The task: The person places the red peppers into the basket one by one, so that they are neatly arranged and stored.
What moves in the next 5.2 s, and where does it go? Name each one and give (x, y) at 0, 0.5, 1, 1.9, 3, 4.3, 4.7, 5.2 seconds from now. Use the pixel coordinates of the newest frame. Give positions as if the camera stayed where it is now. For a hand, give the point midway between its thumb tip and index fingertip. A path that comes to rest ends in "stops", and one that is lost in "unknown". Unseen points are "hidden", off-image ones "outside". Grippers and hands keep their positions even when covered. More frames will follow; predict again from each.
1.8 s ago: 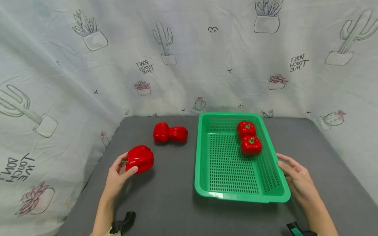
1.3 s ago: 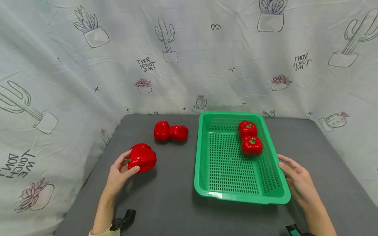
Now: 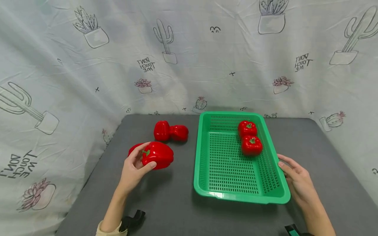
red bell pepper: (158, 155) (200, 148) (228, 149) (244, 157) (250, 164) (255, 165) stops
left hand: (150, 154) (195, 145) (228, 147) (243, 157) (249, 164) (249, 169) (249, 171) (242, 174)

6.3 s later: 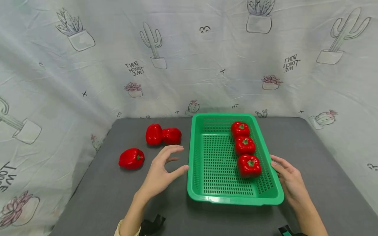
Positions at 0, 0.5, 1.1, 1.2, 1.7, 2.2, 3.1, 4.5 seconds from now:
left hand: (183, 159) (160, 163) (134, 161) (133, 160) (133, 160) (132, 159) (133, 159) (132, 154)

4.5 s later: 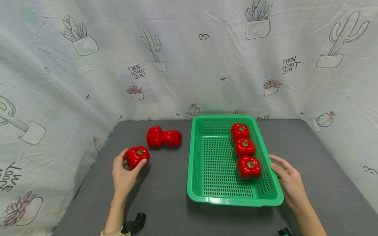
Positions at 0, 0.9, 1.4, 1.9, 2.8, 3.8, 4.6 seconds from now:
red bell pepper: (138, 157) (171, 141) (191, 131) (206, 124) (219, 129) (222, 129) (225, 138)
left hand: (133, 156) (165, 140) (188, 129) (202, 122) (216, 128) (219, 127) (223, 135)
right hand: (269, 161) (269, 161) (269, 161) (269, 161) (269, 161) (269, 162) (277, 166)

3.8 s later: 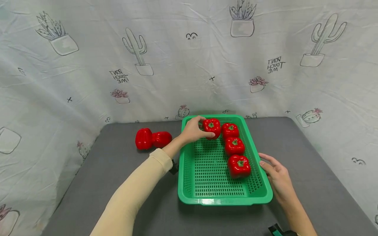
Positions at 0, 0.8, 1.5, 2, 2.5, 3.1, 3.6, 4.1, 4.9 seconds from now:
red bell pepper: (211, 128) (215, 137) stops
red bell pepper: (144, 139) (144, 139) (144, 139) (144, 139) (144, 139) (144, 139) (144, 139) (144, 139) (148, 152)
left hand: (209, 127) (213, 135) (211, 135) (211, 136) (204, 125) (166, 131) (141, 140) (133, 142) (136, 145)
right hand: (259, 159) (267, 164) stops

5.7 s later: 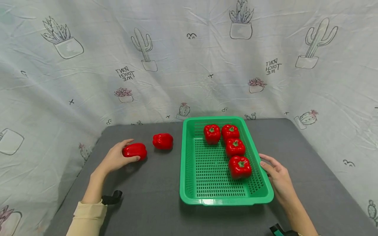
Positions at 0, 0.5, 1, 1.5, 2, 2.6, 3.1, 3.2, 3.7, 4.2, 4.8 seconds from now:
red bell pepper: (135, 152) (134, 155) (134, 159) (140, 149) (160, 144) (190, 142) (206, 142) (208, 142) (213, 142) (216, 145) (216, 149)
left hand: (132, 149) (133, 152) (132, 155) (137, 148) (154, 143) (186, 140) (203, 139) (205, 139) (211, 141) (214, 144) (214, 148)

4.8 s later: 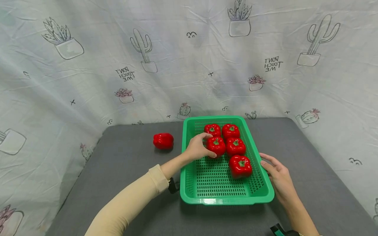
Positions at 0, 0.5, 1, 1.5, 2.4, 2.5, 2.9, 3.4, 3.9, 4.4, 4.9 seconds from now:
left hand: (214, 146) (214, 147) (213, 146) (213, 146) (214, 145) (214, 145) (215, 145) (216, 146) (216, 143) (213, 133) (164, 113)

